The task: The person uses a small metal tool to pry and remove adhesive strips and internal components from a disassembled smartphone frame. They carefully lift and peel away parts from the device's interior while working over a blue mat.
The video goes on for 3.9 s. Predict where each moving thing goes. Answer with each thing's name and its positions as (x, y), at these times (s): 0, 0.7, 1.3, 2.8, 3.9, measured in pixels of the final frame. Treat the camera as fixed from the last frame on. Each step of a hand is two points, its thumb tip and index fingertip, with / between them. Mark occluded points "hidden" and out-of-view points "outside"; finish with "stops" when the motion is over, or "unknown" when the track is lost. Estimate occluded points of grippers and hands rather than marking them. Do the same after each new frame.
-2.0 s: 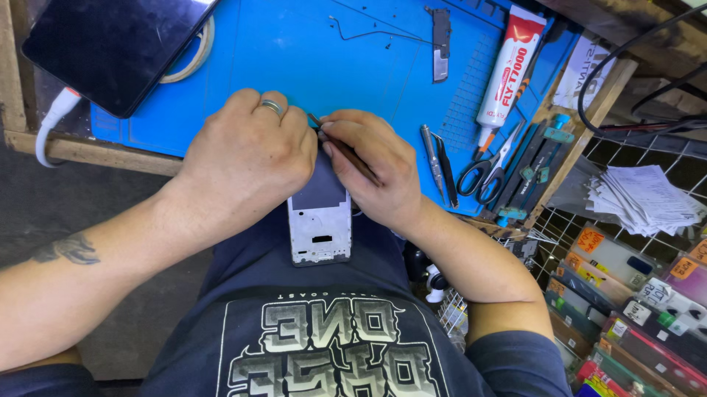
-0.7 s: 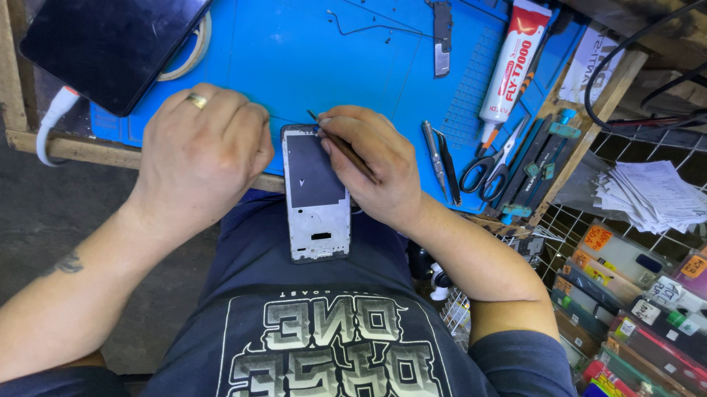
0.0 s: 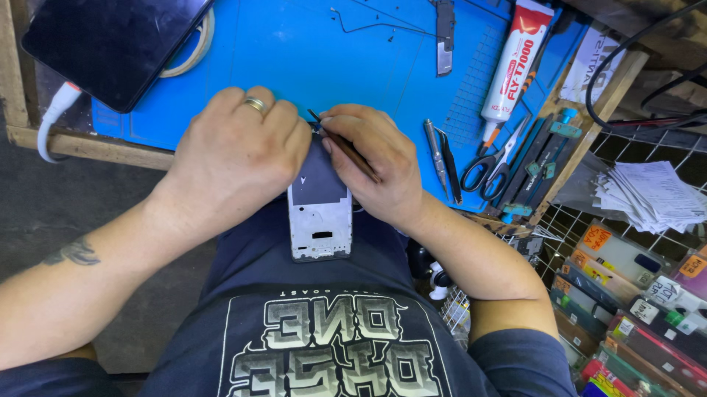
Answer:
silver and black smartphone frame: (319, 194) (319, 194) (313, 190) (304, 187) (303, 189)
craft knife with copper-brown handle: (347, 147) (354, 145) (352, 143) (338, 153) (335, 154)
left hand: (283, 143)/(274, 146) (295, 145)/(290, 135) (273, 133)/(263, 132) (269, 156)/(274, 121) (271, 157)/(275, 123)
right hand: (327, 144)/(328, 124) (334, 140)/(333, 120) (332, 139)/(332, 121) (323, 151)/(316, 137) (311, 148)/(313, 137)

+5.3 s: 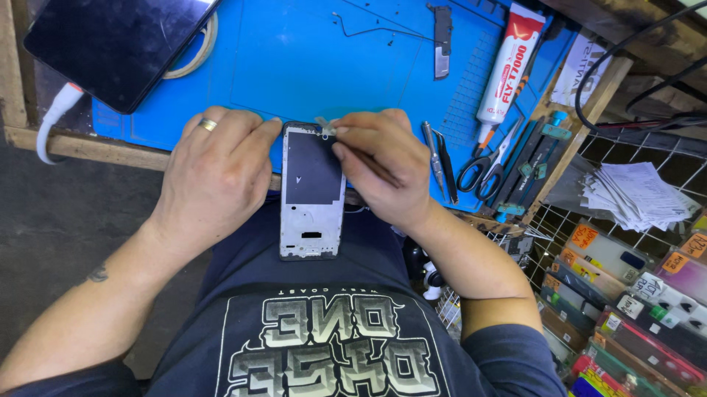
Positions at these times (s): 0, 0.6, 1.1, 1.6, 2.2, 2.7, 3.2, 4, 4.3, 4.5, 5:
silver and black smartphone frame: (313, 191) (315, 192) (317, 145) (336, 128) (332, 127) (334, 128) (339, 126) (333, 128) stops
craft knife with copper-brown handle: (361, 154) (455, 186) (434, 185) (430, 165) (430, 169) (438, 158) (439, 145) (424, 125) (422, 128) (431, 121) (425, 123)
left hand: (261, 156)/(275, 123) (277, 214)/(312, 192) (310, 183)/(330, 147) (346, 180)/(350, 128) (294, 167)/(297, 98) (288, 165)/(289, 110) stops
right hand: (337, 147)/(340, 133) (435, 166)/(441, 149) (410, 183)/(411, 154) (410, 163)/(416, 137) (416, 158)/(425, 141) (423, 152)/(425, 136) (429, 148)/(424, 128) (403, 129)/(402, 104) (402, 132)/(399, 111) (409, 130)/(409, 101) (406, 129)/(401, 106)

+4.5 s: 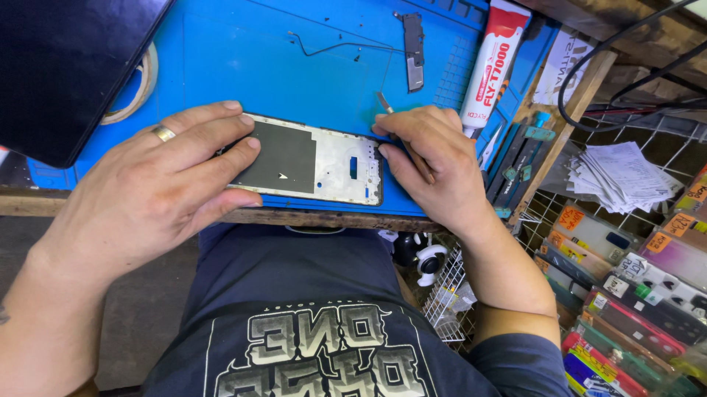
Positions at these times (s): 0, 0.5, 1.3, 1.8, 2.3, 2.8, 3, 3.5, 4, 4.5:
craft knife with copper-brown handle: (407, 141) (399, 144) (400, 155) (393, 154) (395, 156) (390, 155) (402, 157) (420, 157) (401, 157) (439, 150)
left hand: (251, 206)/(250, 152) (250, 205)/(249, 151) (254, 206)/(249, 148) (256, 205)/(251, 147) (252, 205)/(249, 149) (254, 206)/(249, 148) (254, 205)/(249, 149) (249, 211)/(249, 154) (303, 172)/(321, 142) (342, 162)/(346, 149)
right hand: (383, 151)/(381, 123) (380, 150)/(372, 129) (379, 158)/(371, 143) (373, 157)/(364, 142) (373, 156)/(366, 142) (372, 157)/(366, 142) (384, 157)/(377, 144) (399, 156)/(393, 135) (373, 164)/(375, 138) (417, 138)/(414, 126)

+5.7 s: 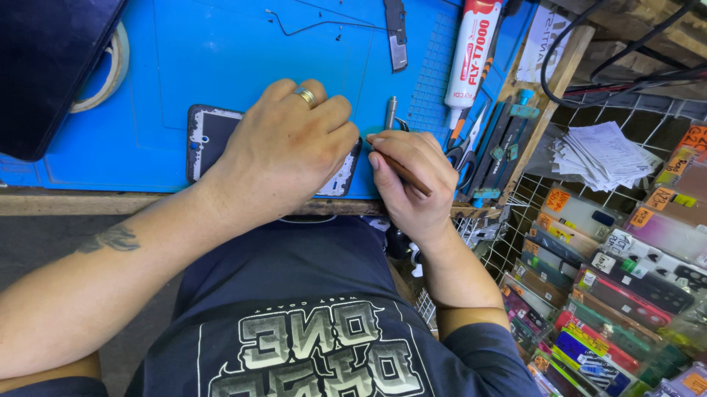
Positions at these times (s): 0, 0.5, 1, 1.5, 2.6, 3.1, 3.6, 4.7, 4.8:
craft knife with copper-brown handle: (397, 167) (394, 168) (385, 169) (390, 167) (413, 176) (396, 170) (398, 164) stops
right hand: (371, 153)/(377, 143) (367, 153)/(378, 145) (357, 155)/(367, 143) (363, 154)/(370, 145) (390, 166)/(401, 157) (369, 157)/(384, 151) (369, 147)/(382, 147) stops

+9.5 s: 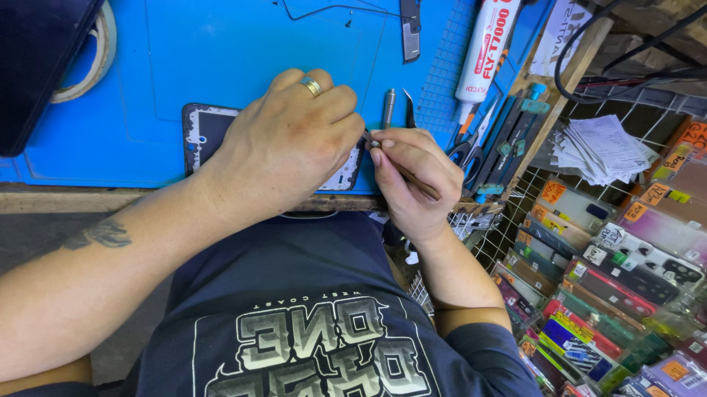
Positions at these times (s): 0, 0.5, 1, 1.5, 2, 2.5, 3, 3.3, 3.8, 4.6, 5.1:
silver and black smartphone frame: (272, 148) (272, 147) (272, 147) (275, 148) (273, 148) (273, 149) (274, 147) (274, 148) (276, 149) (286, 152) (283, 154)
craft knife with copper-brown handle: (402, 169) (403, 169) (401, 167) (402, 167) (398, 167) (403, 167) (402, 166) (398, 167) (418, 163) (440, 162) (430, 163)
right hand: (375, 148)/(386, 146) (376, 151)/(386, 149) (373, 150)/(384, 146) (375, 153)/(385, 147) (369, 152)/(380, 146) (378, 152)/(387, 148) (375, 150)/(384, 146) (366, 152)/(378, 145) (393, 151)/(403, 142) (414, 153)/(431, 141) (406, 151)/(416, 141)

